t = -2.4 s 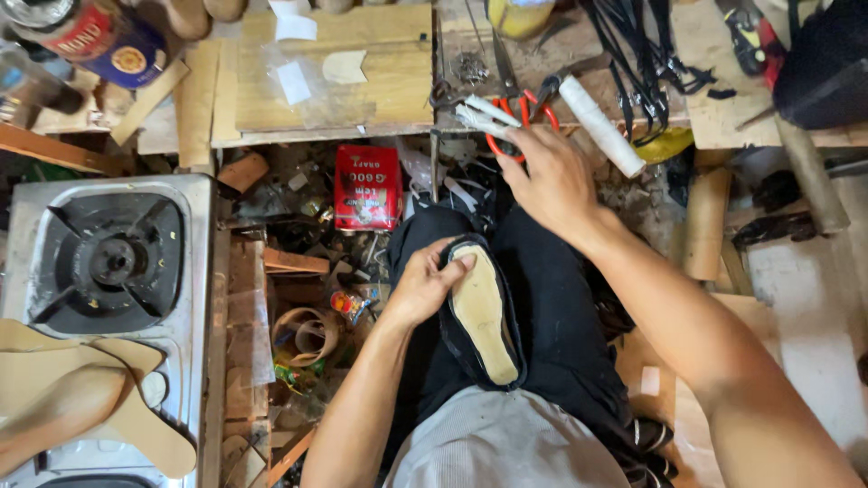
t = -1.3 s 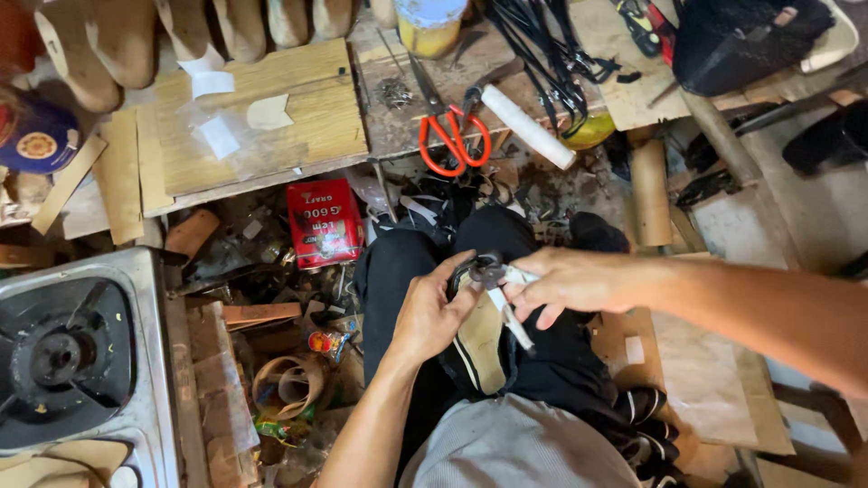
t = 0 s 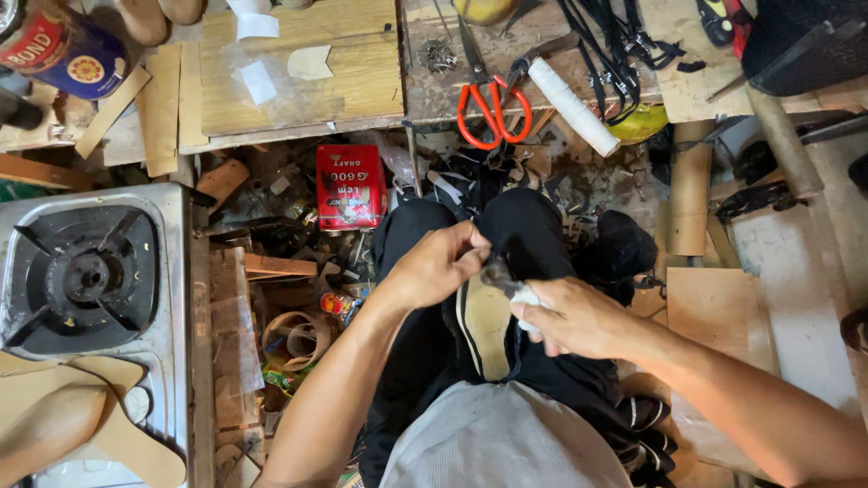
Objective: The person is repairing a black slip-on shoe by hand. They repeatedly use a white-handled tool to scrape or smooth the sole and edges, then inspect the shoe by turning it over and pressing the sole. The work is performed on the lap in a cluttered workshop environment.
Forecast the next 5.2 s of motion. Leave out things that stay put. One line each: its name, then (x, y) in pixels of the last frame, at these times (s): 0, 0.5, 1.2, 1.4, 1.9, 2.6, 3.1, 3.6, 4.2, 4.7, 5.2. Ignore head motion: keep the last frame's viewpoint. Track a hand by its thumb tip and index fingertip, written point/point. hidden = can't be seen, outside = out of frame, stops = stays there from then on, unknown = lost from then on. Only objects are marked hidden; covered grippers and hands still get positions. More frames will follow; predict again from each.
black slip-on shoe on a wooden last: (484, 317) (485, 317) (454, 288) (451, 264) (469, 256) (465, 272) (456, 274) (466, 350) (494, 347) (490, 345) (495, 336)
white-handled pincers: (521, 296) (512, 285) (570, 385) stops
left hand: (483, 255)/(484, 253) (480, 287)/(478, 245) (424, 258)/(413, 221) (396, 237)/(373, 199) (365, 258)/(401, 223) (400, 262)/(413, 242) (403, 269)/(411, 248) (433, 325)/(436, 301) (456, 317)/(467, 287) (441, 308)/(434, 309) (449, 294)/(446, 300)
right hand: (516, 308)/(527, 321) (501, 295)/(519, 303) (561, 363)/(559, 347) (568, 288)/(529, 298) (532, 315)/(537, 259) (506, 315)/(525, 276) (527, 312)/(528, 293) (531, 443)/(527, 402) (535, 302)/(534, 296) (532, 295)/(533, 297) (528, 286)/(531, 290)

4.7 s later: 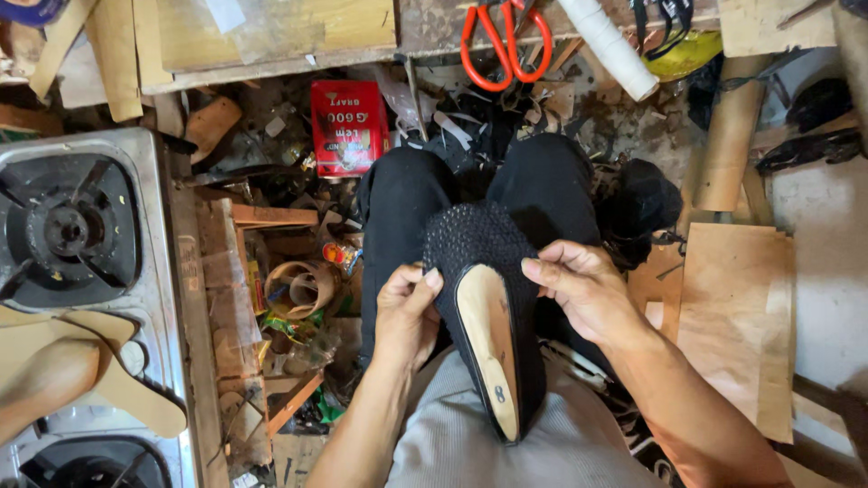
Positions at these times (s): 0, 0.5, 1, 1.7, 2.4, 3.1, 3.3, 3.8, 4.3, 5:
black slip-on shoe on a wooden last: (484, 319) (492, 306) (493, 320) (495, 325) (490, 306) (499, 165) (509, 200) (508, 210) (493, 214) (488, 207)
white-handled pincers: (572, 361) (572, 361) (572, 361) (572, 361) (572, 361) (562, 358) (567, 360) (610, 276) (591, 212) (582, 198)
left hand: (433, 277)/(425, 278) (444, 260)/(440, 266) (441, 272)/(440, 277) (446, 277)/(452, 279) (435, 250)/(532, 265) (516, 192)/(483, 162) (553, 225)/(544, 172) (545, 237)/(529, 195) (539, 236)/(525, 198) (533, 233)/(521, 194)
right hand: (534, 265)/(536, 268) (532, 254)/(535, 258) (534, 263)/(538, 266) (542, 273)/(545, 270) (535, 256)/(533, 258) (558, 370)/(563, 336) (575, 374)/(566, 337) (593, 293)/(590, 275) (584, 217)/(575, 216) (572, 213)/(577, 216)

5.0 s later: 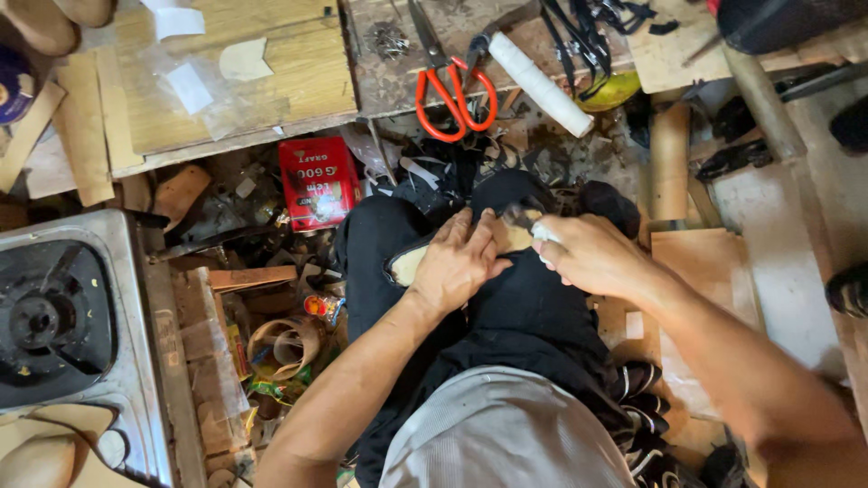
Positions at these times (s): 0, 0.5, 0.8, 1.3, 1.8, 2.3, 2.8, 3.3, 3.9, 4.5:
black slip-on shoe on a wooden last: (461, 247) (467, 247) (472, 246) (490, 252) (504, 254) (457, 255) (441, 270) (439, 272) (440, 272) (446, 262)
white-handled pincers: (542, 232) (543, 233) (580, 245) (573, 256) (593, 266) (463, 325) (449, 352) (438, 345) (442, 340) (441, 329)
left hand: (506, 266)/(489, 232) (511, 267)/(496, 234) (511, 267)/(490, 235) (530, 248)/(522, 197) (554, 224)/(534, 207) (409, 296)/(395, 276) (407, 328)/(387, 320) (402, 321)/(383, 315) (403, 318)/(389, 301) (402, 312)/(389, 291)
right hand: (537, 244)/(542, 246) (540, 226)/(537, 237) (544, 253)/(554, 256) (532, 262)/(539, 254) (556, 270)/(557, 262) (460, 329)/(448, 318) (454, 351)/(442, 331) (439, 336)/(439, 312) (452, 336)/(452, 328) (439, 318)/(448, 318)

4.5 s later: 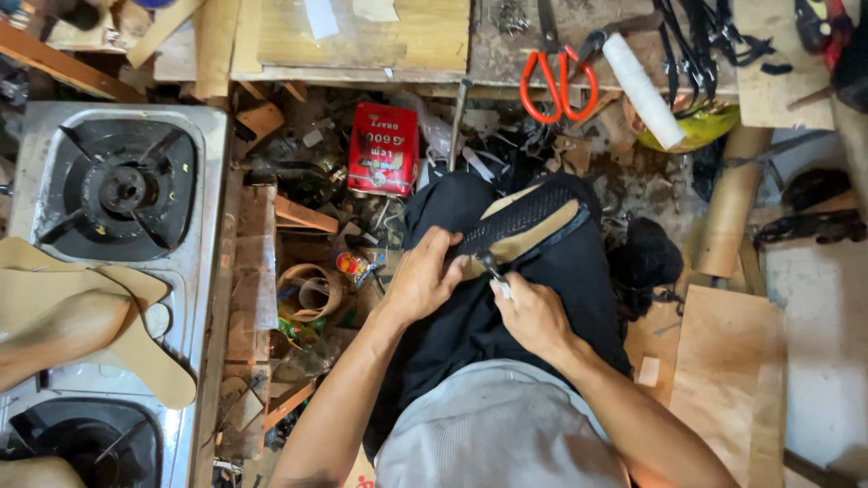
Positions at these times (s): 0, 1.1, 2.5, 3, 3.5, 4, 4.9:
black slip-on shoe on a wooden last: (518, 226) (550, 287) (531, 286) (524, 289) (515, 283) (503, 278) (500, 220)
white-handled pincers: (500, 283) (603, 282) (575, 287) (548, 273) (543, 282) (568, 303) (491, 294)
left hand: (463, 262)/(456, 241) (560, 260)/(560, 228) (548, 238)/(535, 241) (527, 261)/(538, 215) (511, 255)/(522, 210) (504, 246)/(503, 204) (452, 267)/(449, 244)
right hand: (493, 280)/(500, 284) (611, 296)/(589, 293) (570, 299)/(579, 314) (548, 281)/(561, 283) (545, 295)/(544, 291) (562, 312)/(551, 311) (490, 301)/(483, 284)

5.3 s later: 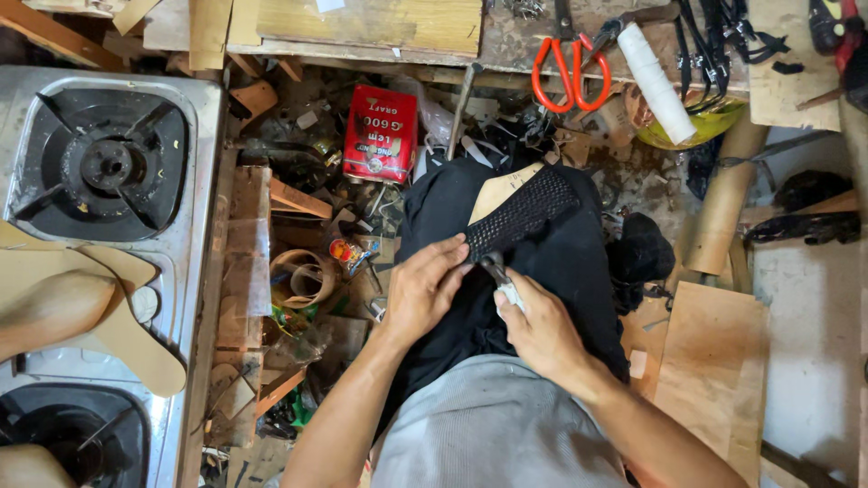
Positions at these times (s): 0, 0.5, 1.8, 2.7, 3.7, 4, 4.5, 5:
black slip-on shoe on a wooden last: (513, 217) (514, 211) (520, 206) (525, 210) (518, 210) (529, 235) (522, 228) (497, 228)
white-handled pincers: (507, 287) (498, 276) (511, 265) (510, 260) (521, 262) (637, 254) (633, 281) (624, 331)
left hand: (465, 270)/(462, 250) (458, 251)/(457, 229) (476, 233)/(478, 210) (476, 232)/(477, 208) (467, 241)/(473, 203) (461, 258)/(477, 223) (473, 233)/(495, 191) (459, 199)/(486, 196)
right hand: (503, 296)/(501, 269) (500, 282)/(501, 274) (508, 273)/(506, 263) (506, 263)/(515, 265) (515, 264)/(511, 261) (634, 219)/(621, 217) (573, 287)/(589, 261) (596, 304)/(617, 272)

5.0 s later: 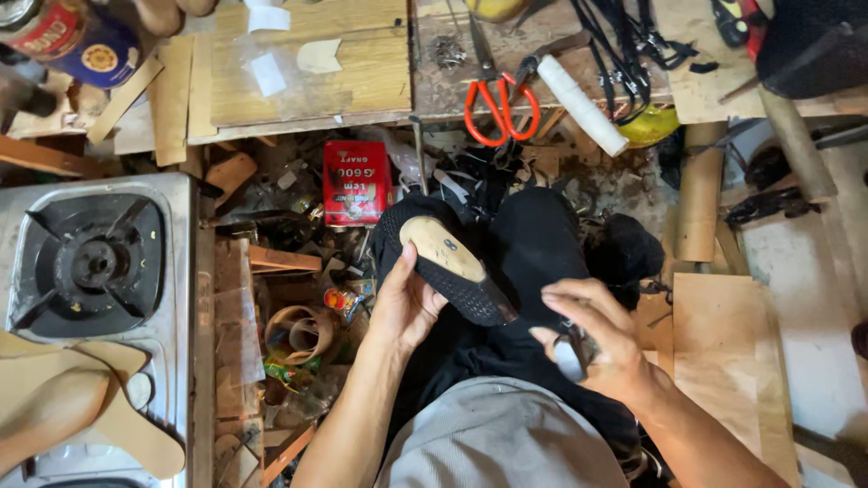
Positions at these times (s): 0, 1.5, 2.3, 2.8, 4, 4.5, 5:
black slip-on shoe on a wooden last: (450, 267) (480, 286) (515, 299) stops
white-handled pincers: (570, 352) (578, 301) (556, 265) (561, 292) (575, 274) (582, 284) (563, 278)
left hand: (407, 247)/(436, 238) (481, 259)/(468, 229) (534, 277)/(518, 227) (523, 266)/(516, 229) (542, 278)/(528, 234) (536, 265)/(529, 226) (531, 245)/(539, 222)
right hand: (543, 330)/(552, 297) (558, 306)/(551, 279) (583, 286)/(551, 248) (566, 305)/(552, 266) (603, 292)/(569, 251) (572, 295)/(568, 267) (571, 295)/(562, 250)

